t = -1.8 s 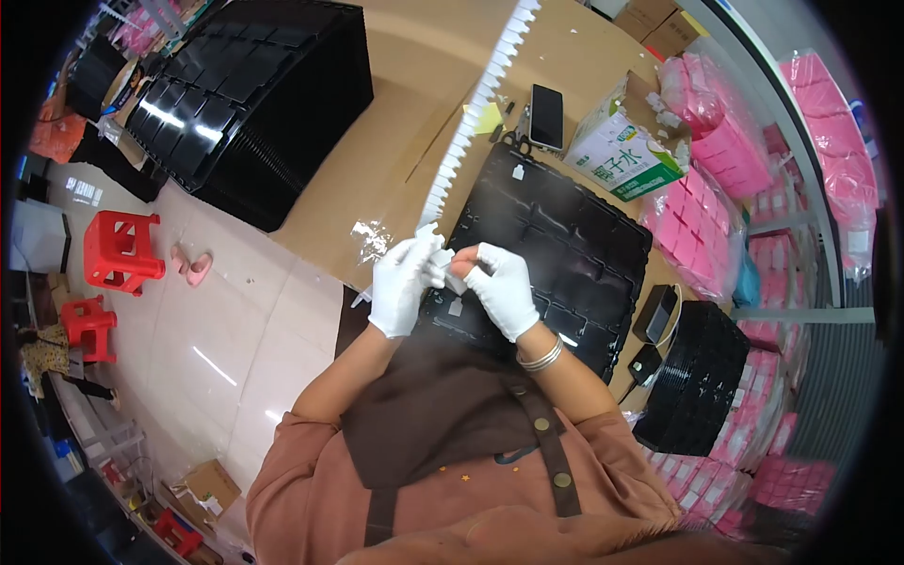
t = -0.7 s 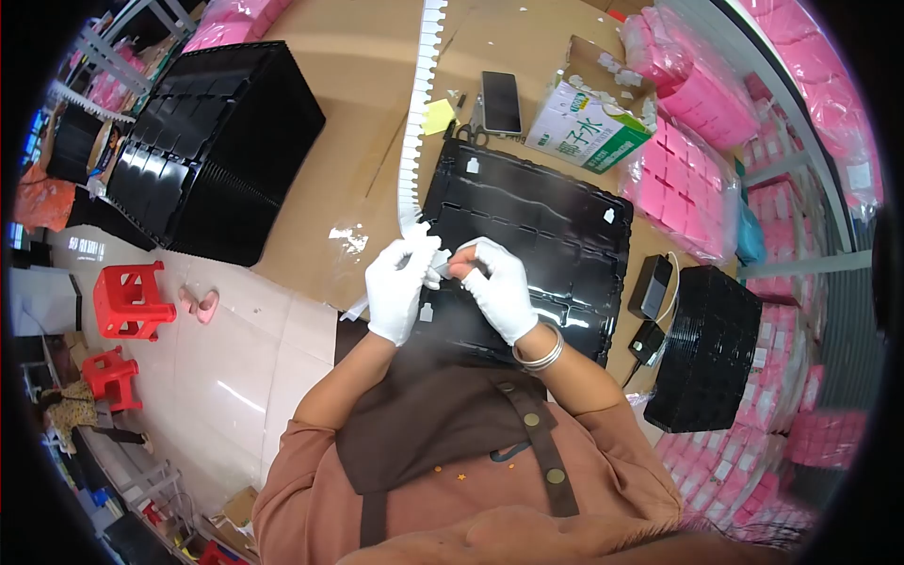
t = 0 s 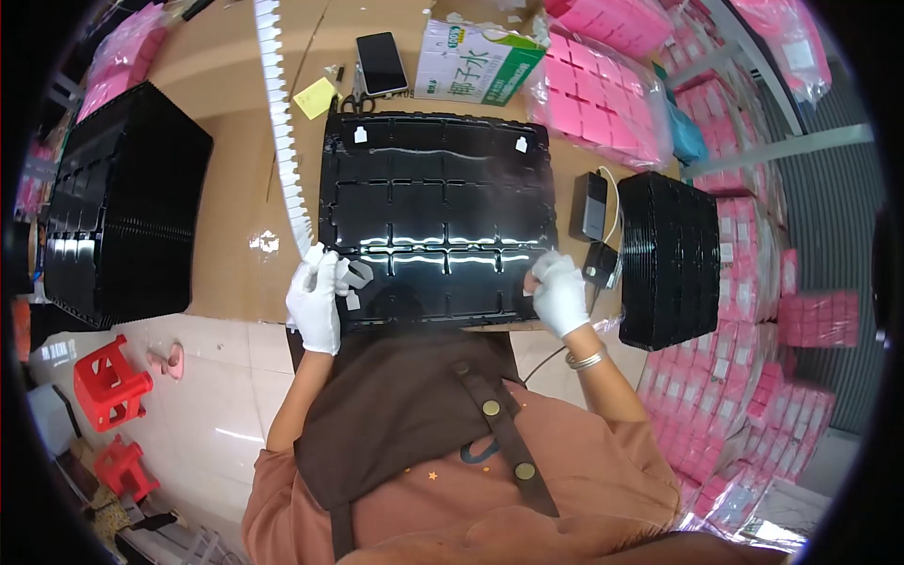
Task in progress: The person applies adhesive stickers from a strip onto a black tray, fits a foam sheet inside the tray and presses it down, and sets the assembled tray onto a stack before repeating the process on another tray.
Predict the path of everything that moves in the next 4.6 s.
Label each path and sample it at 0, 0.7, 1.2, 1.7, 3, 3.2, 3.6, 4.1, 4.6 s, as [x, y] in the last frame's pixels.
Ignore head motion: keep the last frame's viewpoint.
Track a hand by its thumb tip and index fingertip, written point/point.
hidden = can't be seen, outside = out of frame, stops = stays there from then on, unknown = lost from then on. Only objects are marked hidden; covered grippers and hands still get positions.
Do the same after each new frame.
white sticker strip: [282, 136] [289, 132] [291, 128] [286, 134] [262, 164] [251, 164] [286, 156] [290, 107] [290, 107]
small white sticker backing: [521, 144] [521, 144] [520, 145] [514, 124] hidden hidden hidden hidden hidden
small white sticker backing: [360, 136] [360, 136] [360, 136] [360, 136] [355, 247] hidden hidden hidden hidden
small white sticker backing: [353, 301] [353, 301] [353, 301] [353, 301] [353, 301] [354, 301] [355, 302] outside hidden
left hand: [330, 257]/[325, 246] [333, 258]/[337, 254] [333, 261]/[333, 252] [339, 264]/[339, 256] [284, 288]/[287, 279] [265, 279]/[265, 269] [272, 281]/[277, 271] [253, 299]/[237, 286] [244, 294]/[241, 283]
right hand: [537, 284]/[535, 282] [552, 181]/[550, 183] [530, 142]/[527, 141] [522, 120]/[518, 121] [361, 237]/[362, 238] [361, 292]/[352, 294] [359, 292]/[352, 295] outside [568, 107]/[569, 101]

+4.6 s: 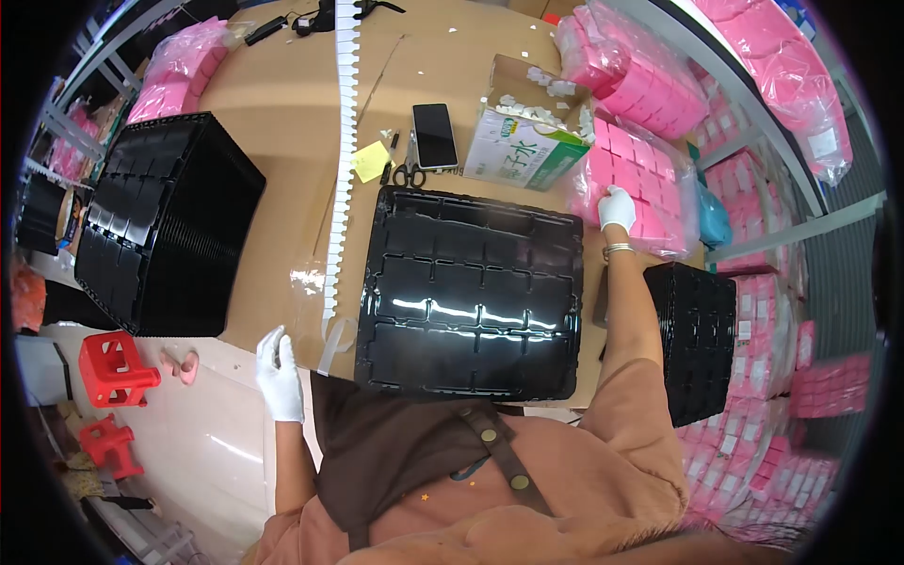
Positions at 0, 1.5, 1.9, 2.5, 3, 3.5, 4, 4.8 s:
pink foam sheet: [636, 181] [442, 285] [435, 287] [489, 299] [481, 294] stops
left hand: [284, 340]/[282, 329] [405, 294]/[413, 298] [406, 297]/[414, 300] [413, 296]/[418, 301] [406, 298]/[414, 306] [393, 365]/[357, 313] [448, 311]/[431, 268] [429, 261]/[419, 238]
right hand: [604, 196]/[606, 189] [475, 312]/[476, 277] [461, 307]/[477, 304] [575, 316]/[574, 320] [566, 323]/[565, 320] [561, 363]/[574, 345] [547, 306]/[574, 271] [522, 266]/[558, 237]

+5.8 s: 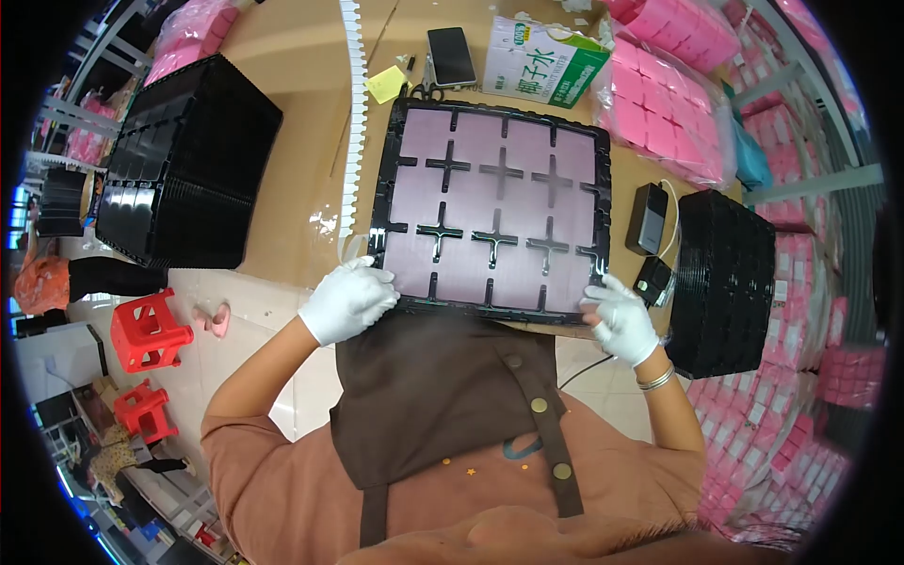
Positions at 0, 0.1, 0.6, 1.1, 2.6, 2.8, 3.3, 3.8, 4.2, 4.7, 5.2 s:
white sticker strip: [357, 120] [357, 120] [357, 120] [357, 120] [357, 120] [346, 92] [313, 110] [325, 117] [313, 126] [308, 111] [327, 101]
black plastic tray: [496, 205] [496, 205] [494, 195] [61, 182] [153, 160] stops
small white sticker: hidden hidden hidden hidden hidden hidden hidden hidden [348, 259] [418, 124] [419, 129]
left hand: [384, 301]/[393, 291] [383, 277]/[385, 258] [354, 250]/[361, 243] [81, 299]/[62, 292] [194, 228]/[191, 211] [337, 242]/[321, 241] [327, 257]/[322, 255] [333, 268]/[333, 262] [323, 235]/[334, 240] [300, 231]/[312, 232] [315, 234]/[327, 233]
right hand: [589, 321]/[587, 309] [601, 292]/[612, 282] [602, 290]/[635, 270] [510, 278]/[507, 258] [480, 254]/[477, 248] [455, 250]/[448, 243] [325, 243]/[326, 253] [329, 246]/[335, 252] [349, 261]/[351, 261] [426, 118]/[423, 121] [344, 220]/[346, 209]

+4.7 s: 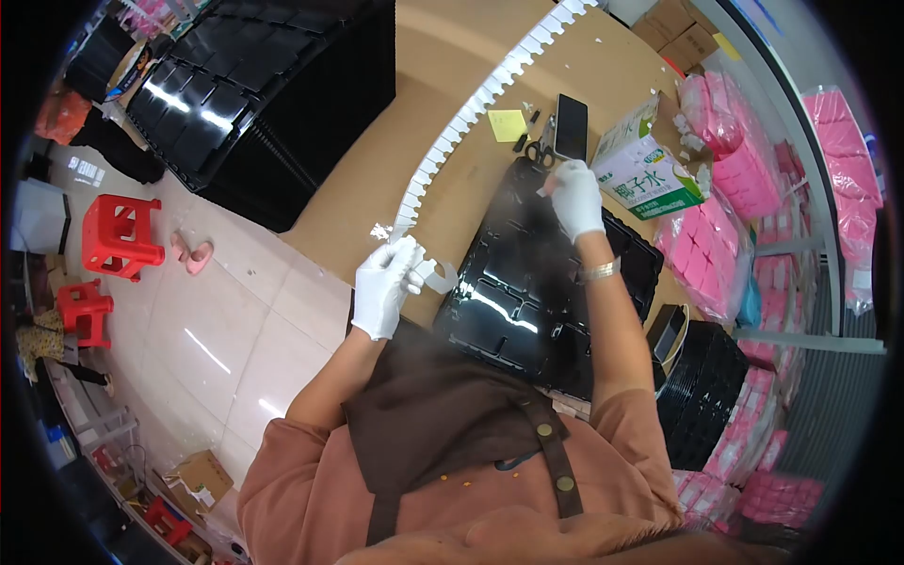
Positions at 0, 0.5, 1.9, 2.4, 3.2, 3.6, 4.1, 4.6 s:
white sticker strip: [463, 123] [486, 125] [481, 144] [476, 130] [485, 153] [465, 145] [482, 145] [500, 136]
small white sticker: hidden hidden [496, 291] [646, 264] stops
left hand: [409, 242]/[416, 247] [426, 253]/[433, 255] [471, 255]/[482, 248] [459, 243]/[466, 234] [479, 260]/[483, 254] [473, 272]/[472, 268] [474, 266]/[474, 264] [476, 257]/[482, 251]
right hand: [555, 187]/[551, 189] [464, 254]/[466, 243] [500, 301]/[501, 299] [647, 266]/[656, 260] [535, 315]/[539, 313] [608, 375]/[612, 374] [642, 339]/[642, 337] [647, 189]/[651, 178]

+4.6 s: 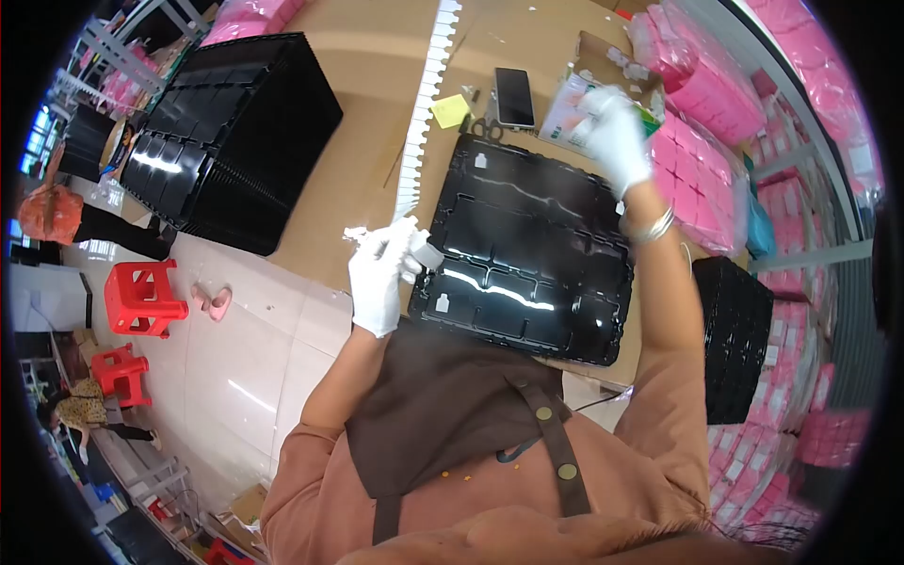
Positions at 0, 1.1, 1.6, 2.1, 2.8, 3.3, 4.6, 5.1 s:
white sticker strip: [421, 120] [410, 144] [416, 141] [423, 128] [440, 130] [412, 118] [445, 100] [445, 100]
left hand: [403, 229]/[412, 224] [435, 258]/[437, 257] [442, 268]/[443, 264] [442, 267]/[442, 264] [429, 275]/[433, 274] [369, 240]/[376, 241] [415, 270]/[417, 259] [413, 268]/[417, 258]
right hand: [570, 123]/[574, 112] [602, 340]/[609, 341] [623, 264]/[629, 264] [627, 205]/[625, 204] [490, 157]/[492, 156] [487, 154]/[484, 155] [449, 299]/[445, 300] [629, 82]/[626, 75]

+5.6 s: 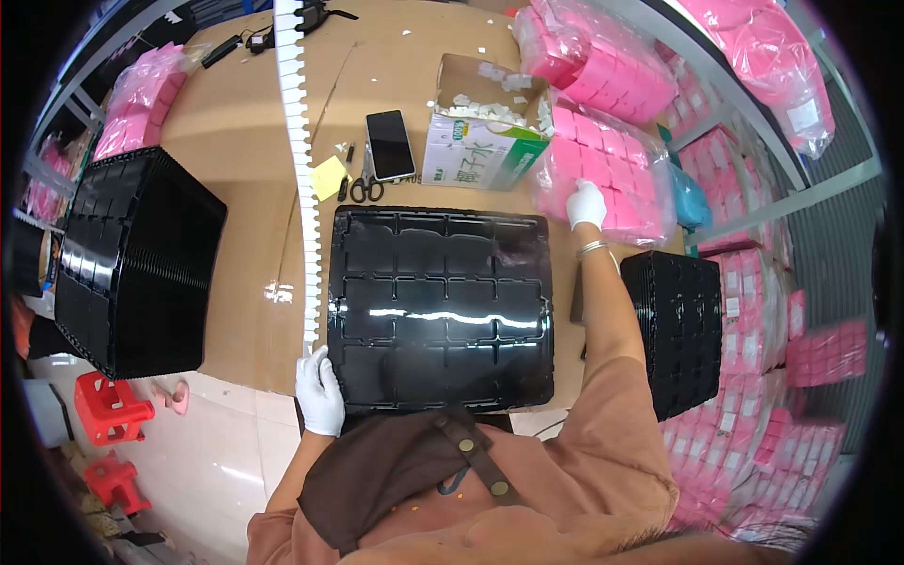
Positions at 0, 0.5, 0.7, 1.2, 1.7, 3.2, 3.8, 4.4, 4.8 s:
pink foam sheet: [605, 169] [603, 174] [598, 170] [456, 287] [450, 296] [443, 304] stops
left hand: [325, 364]/[324, 350] [339, 332]/[340, 319] [328, 337]/[338, 323] [415, 330]/[422, 331] [364, 324]/[379, 325] [402, 256]/[374, 219] [395, 251]/[372, 219] [362, 412]/[369, 394] [351, 382]/[329, 358]
right hand: [574, 187]/[575, 187] [576, 191]/[579, 191] [613, 184]/[607, 185] [454, 347]/[456, 330] [531, 320]/[531, 322] [484, 267]/[520, 228] [484, 260]/[514, 227] [523, 399]/[521, 379] [537, 384]/[560, 371]

